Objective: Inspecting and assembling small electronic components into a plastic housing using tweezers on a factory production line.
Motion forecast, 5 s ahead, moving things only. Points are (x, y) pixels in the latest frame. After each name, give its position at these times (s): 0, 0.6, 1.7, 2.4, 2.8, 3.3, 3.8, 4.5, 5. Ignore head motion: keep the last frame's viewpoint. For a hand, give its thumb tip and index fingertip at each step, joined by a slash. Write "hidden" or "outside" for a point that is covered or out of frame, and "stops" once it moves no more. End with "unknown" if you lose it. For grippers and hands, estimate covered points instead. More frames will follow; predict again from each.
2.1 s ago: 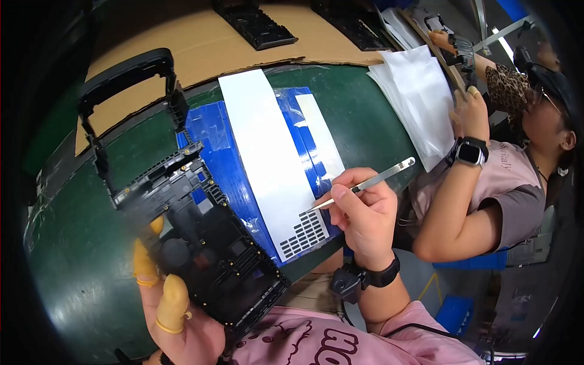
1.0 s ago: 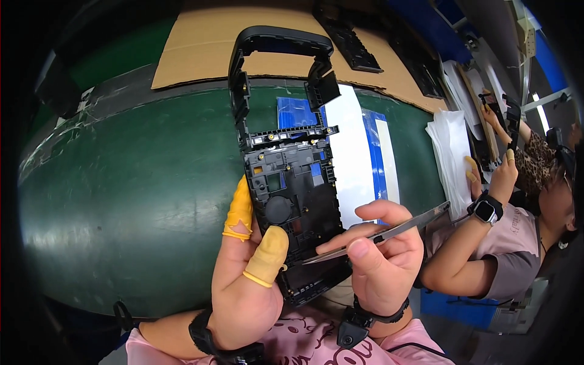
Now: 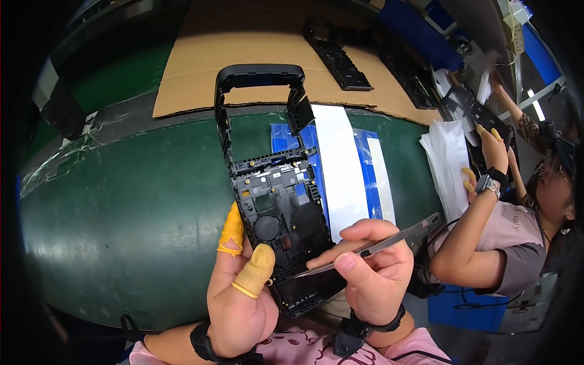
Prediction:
metal tweezers: (370, 250) (368, 243) (409, 222) (420, 222) (372, 237) (363, 230) stops
black plastic housing: (276, 193) (272, 189) (280, 195) (290, 196) (289, 204) (287, 203) (287, 202) hidden hidden
left hand: (264, 247)/(251, 196) (281, 259)/(252, 195) (246, 231)/(262, 201) (264, 233)/(265, 200) (258, 235)/(263, 203) (259, 238)/(265, 202) (258, 237)/(266, 199) unknown
right hand: (342, 262)/(344, 230) (334, 255)/(336, 225) (395, 220)/(399, 207) (405, 223)/(409, 209) (345, 249)/(350, 218) (337, 239)/(342, 209) (338, 236)/(342, 205) (338, 238)/(342, 206) (338, 233)/(341, 201)

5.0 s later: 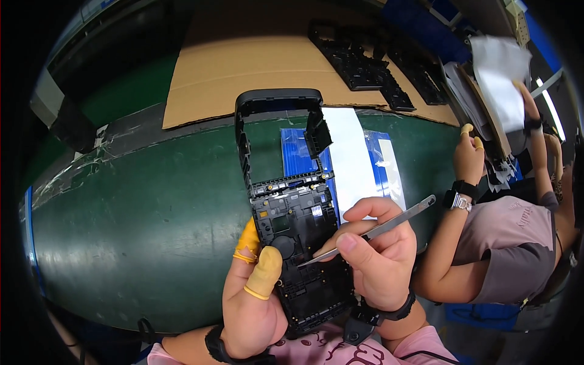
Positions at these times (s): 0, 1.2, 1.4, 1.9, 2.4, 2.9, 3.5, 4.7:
metal tweezers: (370, 235) (413, 269) (424, 262) (416, 236) (418, 227) (416, 224) (384, 276) (411, 231)
black plastic housing: (348, 60) (348, 60) (348, 60) (297, 47) (289, 235) (325, 219) (311, 226) (301, 215)
right hand: (345, 242)/(349, 210) (399, 269)/(390, 256) (404, 263)/(402, 248) (404, 234)/(400, 227) (400, 229)/(404, 218) (400, 226)/(403, 217) (361, 286)/(369, 262) (402, 230)/(406, 218)

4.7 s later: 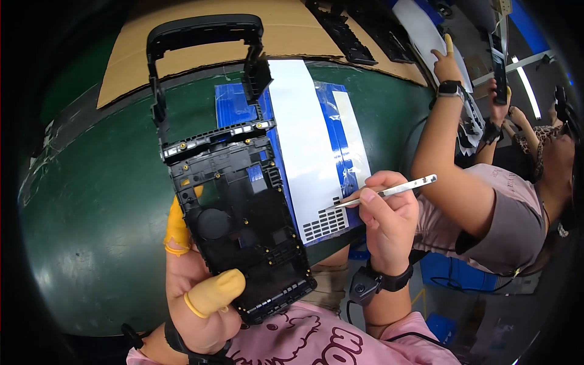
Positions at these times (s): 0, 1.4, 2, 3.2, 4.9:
metal tweezers: (381, 193) (333, 227) (351, 218) (412, 231) (378, 203)
black plastic housing: (228, 178) (247, 184) (247, 183) hidden hidden
black plastic housing: (347, 36) (347, 36) (347, 36) (347, 36) (170, 187)
left hand: (241, 282)/(193, 186) (246, 294)/(221, 185) (248, 289)/(218, 185) (106, 29)/(103, 24) (110, 254)/(115, 195)
right hand: (369, 192)/(373, 178) (304, 238)/(308, 203) (328, 225)/(337, 195) (394, 237)/(399, 222) (343, 208)/(347, 199)

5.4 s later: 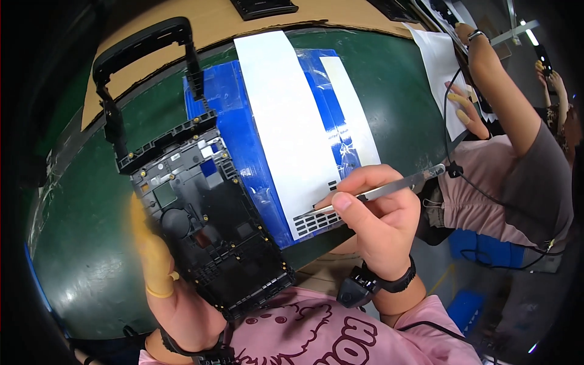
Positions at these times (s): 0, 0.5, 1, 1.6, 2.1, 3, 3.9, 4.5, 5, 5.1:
metal tweezers: (372, 193) (315, 274) (299, 283) (320, 270) (377, 192) (330, 251) (296, 234) (294, 228) (414, 212) (413, 213)
black plastic housing: (187, 178) (191, 186) (189, 192) (204, 186) (162, 187) (198, 192) (200, 191) (201, 190) (88, 161) (61, 122)
left hand: (143, 234)/(162, 184) (161, 235)/(160, 182) (159, 249)/(166, 187) (200, 274)/(171, 189) (174, 308)/(138, 191) (158, 239)/(163, 183) unknown
right hand: (339, 201)/(345, 183) (281, 286)/(275, 270) (275, 291)/(273, 269) (286, 280)/(283, 259) (354, 198)/(360, 167) (300, 261)/(303, 209) (259, 246)/(270, 198) (258, 236)/(274, 197) (397, 211)/(405, 180) (394, 213)/(401, 182)

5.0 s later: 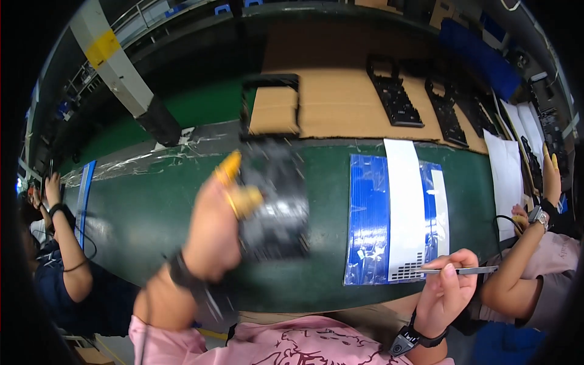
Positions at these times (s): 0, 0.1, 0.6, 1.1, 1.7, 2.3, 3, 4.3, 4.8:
metal tweezers: (459, 271) (459, 273) (459, 278) (456, 263) (450, 257) (441, 275) (401, 277) (438, 268) (438, 265)
black plastic housing: (273, 169) (239, 120) (218, 91) hidden hidden hidden hidden hidden hidden
black plastic housing: (393, 94) (393, 94) (393, 94) (381, 104) (378, 233) (361, 220) hidden (346, 224) (352, 227)
left hand: (259, 185)/(258, 150) (225, 108)/(231, 98) (349, 79)/(336, 73) (366, 99)/(363, 91) (338, 254)/(336, 224) (340, 245)/(333, 217) unknown
right hand: (451, 267)/(459, 254) (449, 269)/(457, 256) (442, 276)/(450, 263) (439, 260)/(445, 253) (427, 256)/(434, 246) (430, 279)/(438, 264) (382, 280)/(389, 266) (423, 269)/(431, 259) (426, 264)/(431, 254)

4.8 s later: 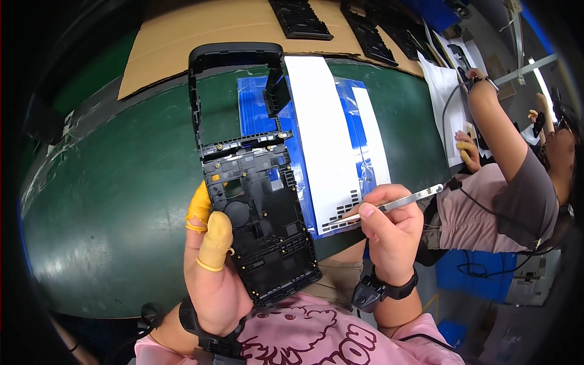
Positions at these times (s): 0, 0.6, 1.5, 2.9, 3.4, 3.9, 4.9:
metal tweezers: (385, 207) (390, 217) (337, 225) hidden hidden (430, 250) (385, 215)
black plastic housing: (250, 178) (257, 180) hidden (95, 61) (85, 68) hidden hidden
black plastic housing: (298, 16) (298, 16) (298, 16) (298, 16) (293, 8) (205, 56) (254, 162)
right hand: (368, 207)/(372, 194) (378, 216)/(386, 203) (307, 233)/(312, 208) (513, 358)/(489, 363) unknown

